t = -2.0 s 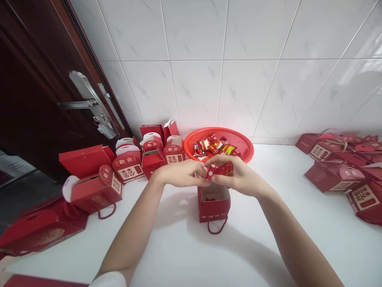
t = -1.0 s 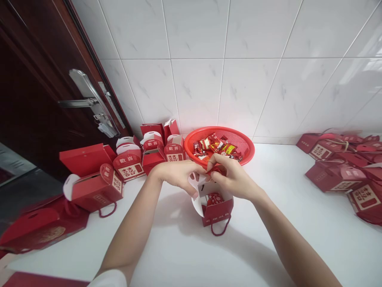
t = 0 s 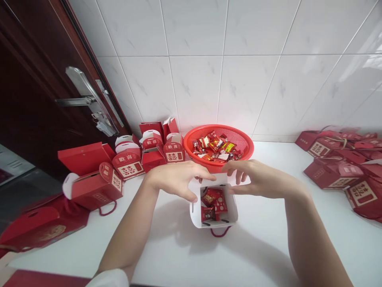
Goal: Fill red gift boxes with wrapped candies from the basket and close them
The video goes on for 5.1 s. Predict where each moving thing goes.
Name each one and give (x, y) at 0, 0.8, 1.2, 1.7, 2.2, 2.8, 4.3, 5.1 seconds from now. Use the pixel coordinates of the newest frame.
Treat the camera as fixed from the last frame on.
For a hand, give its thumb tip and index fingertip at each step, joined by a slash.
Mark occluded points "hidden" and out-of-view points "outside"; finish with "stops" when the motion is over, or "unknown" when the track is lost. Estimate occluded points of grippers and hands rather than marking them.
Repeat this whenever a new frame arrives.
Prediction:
red gift box with cord handles: (214, 207) (216, 206) (215, 205) (206, 207) (205, 206) (205, 207) (213, 203) (207, 203)
left hand: (195, 200)/(216, 180) (213, 203)/(217, 191) (212, 204)/(213, 198) (213, 186)/(206, 187) (196, 196)/(206, 184) (201, 201)/(207, 191) (218, 178)/(216, 174) (204, 182)/(204, 173)
right hand: (227, 190)/(224, 179) (236, 186)/(229, 183) (232, 188)/(224, 185) (229, 202)/(217, 199) (223, 204)/(211, 202) (221, 203)/(212, 201) (226, 218)/(233, 224) (219, 213)/(225, 219)

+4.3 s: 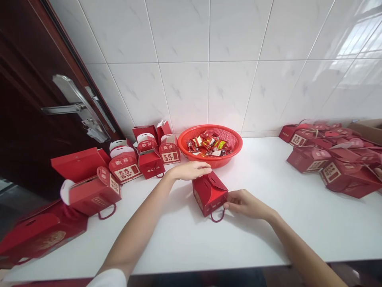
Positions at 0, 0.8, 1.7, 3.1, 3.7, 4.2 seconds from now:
red gift box with cord handles: (210, 194) (205, 193) (202, 198) (222, 187) (242, 182) (294, 171)
left hand: (212, 171)/(211, 168) (200, 173)/(200, 166) (185, 182)/(198, 174) (202, 182)/(204, 171) (206, 187)/(209, 178) (208, 193)/(213, 185)
right hand: (222, 204)/(229, 210) (216, 202)/(222, 207) (210, 179)/(205, 182) (225, 155)/(229, 162) (253, 164)/(246, 162) (317, 153)/(315, 148)

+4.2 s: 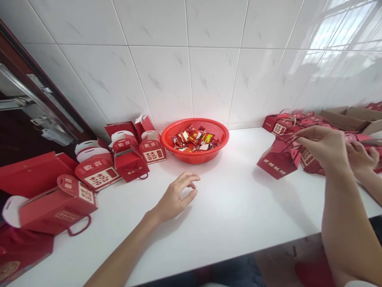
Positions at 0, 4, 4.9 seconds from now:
red gift box with cord handles: (279, 159) (292, 160) (292, 160)
red gift box with round gold emblem: (21, 254) (96, 196) (195, 183)
left hand: (196, 190)/(201, 182) (85, 172)/(77, 173) (181, 172)/(177, 175)
right hand: (297, 140)/(295, 136) (172, 211)/(170, 216) (208, 175)/(207, 172)

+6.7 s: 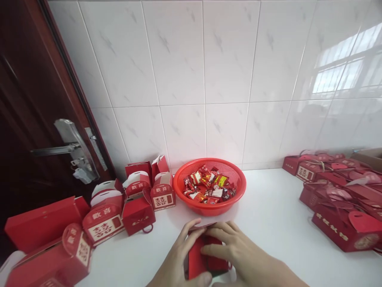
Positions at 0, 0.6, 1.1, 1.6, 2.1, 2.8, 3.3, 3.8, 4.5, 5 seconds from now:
red gift box with round gold emblem: (208, 255) (200, 258) (204, 259) (200, 254) (197, 260) (195, 256) (197, 255) (199, 256) (203, 252) (203, 252)
left hand: (207, 278)/(206, 229) (203, 274)/(210, 235) (205, 274)/(203, 231) (202, 267)/(193, 228) (184, 258)/(189, 249) (174, 251)/(189, 220) (181, 258)/(189, 216) (182, 262)/(189, 218) (184, 222)/(191, 207) (203, 204)/(202, 194)
right hand: outside/(201, 263) outside/(208, 282) (218, 259)/(219, 258) (221, 270)/(221, 253) unknown

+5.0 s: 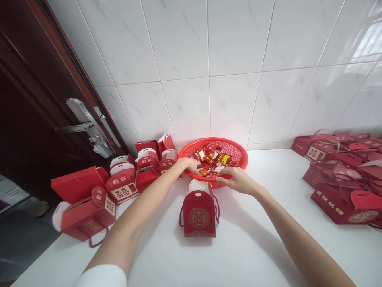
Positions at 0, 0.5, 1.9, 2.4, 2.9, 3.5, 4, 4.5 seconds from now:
handful of assorted wrapped candies: hidden hidden hidden hidden (215, 170) (215, 160) (216, 163) (215, 164)
left hand: (203, 178)/(203, 169) (206, 173)/(211, 165) unknown
right hand: (216, 178)/(217, 182) (216, 178)/(217, 181) (221, 169)/(220, 170) (221, 170)/(219, 171) (221, 170)/(220, 171) (223, 166)/(221, 161) (221, 170)/(220, 156) (220, 170)/(219, 158)

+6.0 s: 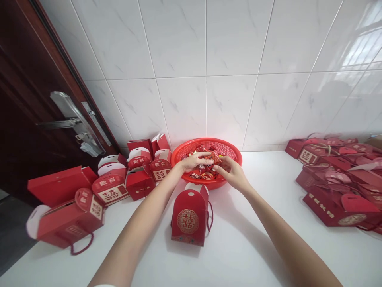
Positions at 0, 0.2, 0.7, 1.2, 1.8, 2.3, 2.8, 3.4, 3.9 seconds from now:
handful of assorted wrapped candies: (211, 161) (212, 161) (215, 160) (212, 160) (207, 159) (205, 157) (206, 156) (208, 157) (211, 157)
left hand: (214, 163)/(216, 157) (214, 168)/(217, 158) (214, 169)/(216, 160) (210, 156)/(210, 147) (209, 153)/(210, 150) (201, 154)/(204, 146) (201, 153)/(202, 141) (205, 148)/(209, 143) unknown
right hand: (213, 166)/(216, 162) (215, 162)/(216, 162) (225, 155)/(229, 159) (224, 152)/(222, 154) (212, 151)/(210, 155) (211, 147)/(209, 150) (211, 151)/(215, 152) (203, 160)/(206, 153) (206, 157)/(210, 152)

